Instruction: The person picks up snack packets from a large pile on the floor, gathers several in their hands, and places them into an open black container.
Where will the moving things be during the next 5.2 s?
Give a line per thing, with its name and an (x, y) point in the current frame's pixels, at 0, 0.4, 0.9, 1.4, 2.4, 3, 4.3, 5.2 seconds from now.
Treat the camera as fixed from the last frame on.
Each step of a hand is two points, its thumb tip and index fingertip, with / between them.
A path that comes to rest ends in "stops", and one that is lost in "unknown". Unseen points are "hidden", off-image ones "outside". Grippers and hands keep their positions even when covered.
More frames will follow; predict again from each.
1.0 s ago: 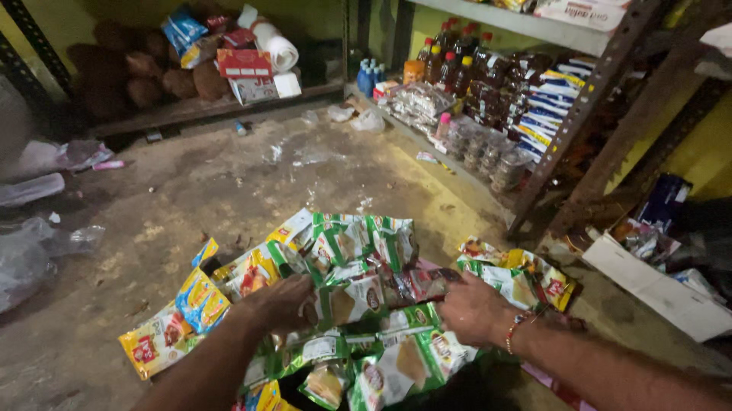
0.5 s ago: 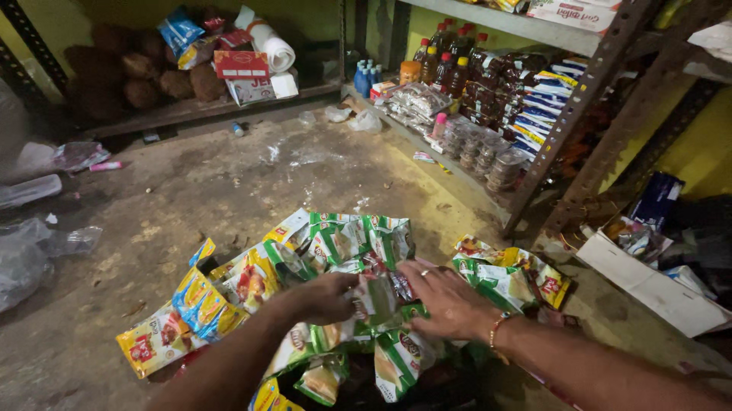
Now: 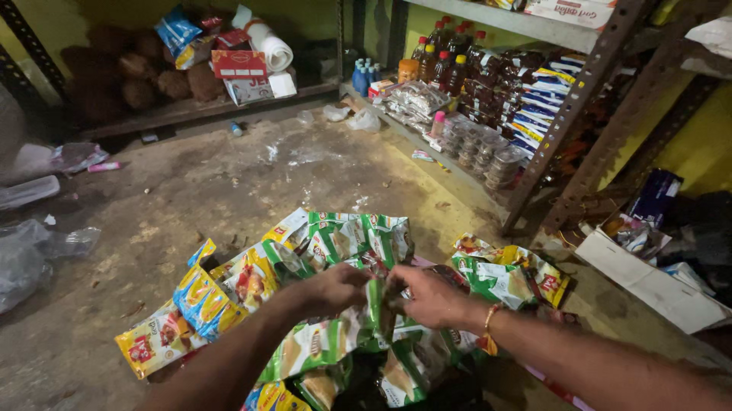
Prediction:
green and white snack packet strip: (332, 338) (322, 321) (330, 337) (304, 360) (305, 350) (324, 301) (359, 260) (334, 258)
yellow and blue sachet strip: (206, 304) (206, 304) (206, 304) (206, 304) (282, 343) (389, 194) (366, 230) (366, 230)
red and white snack packet strip: hidden hidden hidden hidden (325, 400) (367, 322) (358, 325) (358, 325)
left hand: (366, 300)/(378, 296) (367, 252)/(373, 251) (371, 218)/(368, 236) (332, 262)/(316, 263) (333, 263)/(323, 247) (320, 232)/(307, 219) (323, 293)/(299, 264) (303, 292)/(299, 285)
right hand: (386, 305)/(383, 291) (393, 264)/(385, 249) (372, 258)/(378, 242) (376, 410)/(390, 352) (367, 385)/(366, 363) (398, 219)/(408, 198) outside (472, 276)/(453, 249)

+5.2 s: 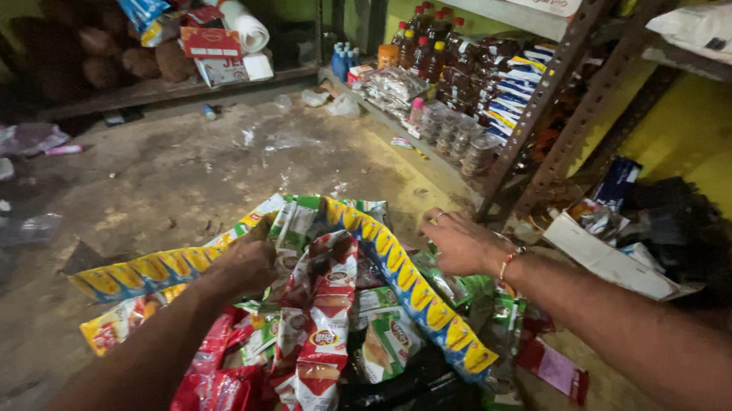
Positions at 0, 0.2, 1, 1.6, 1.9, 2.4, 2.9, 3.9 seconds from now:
green and white snack packet strip: (292, 234) (283, 230) (247, 216) stops
yellow and blue sachet strip: (341, 215) (341, 215) (337, 213) (343, 200) (339, 206) (346, 224) (342, 212) (342, 212)
red and white snack packet strip: (332, 308) (332, 308) (332, 308) (332, 308) (332, 308) (332, 308) (343, 285) (356, 273)
green and white snack packet strip: (480, 299) (451, 285) stops
left hand: (274, 273)/(270, 267) (273, 275)/(260, 260) (300, 299)/(290, 246) (365, 223)/(371, 222) (324, 187)/(352, 199) (297, 262)/(297, 256) (330, 289)/(328, 288) (325, 176)/(302, 174)
right hand: (440, 257)/(422, 231) (418, 281)/(410, 266) (415, 294)/(406, 283) (364, 211)/(373, 175) (369, 248)/(361, 246) (444, 263)/(448, 240) (377, 322)/(350, 292) (359, 239)/(352, 249)

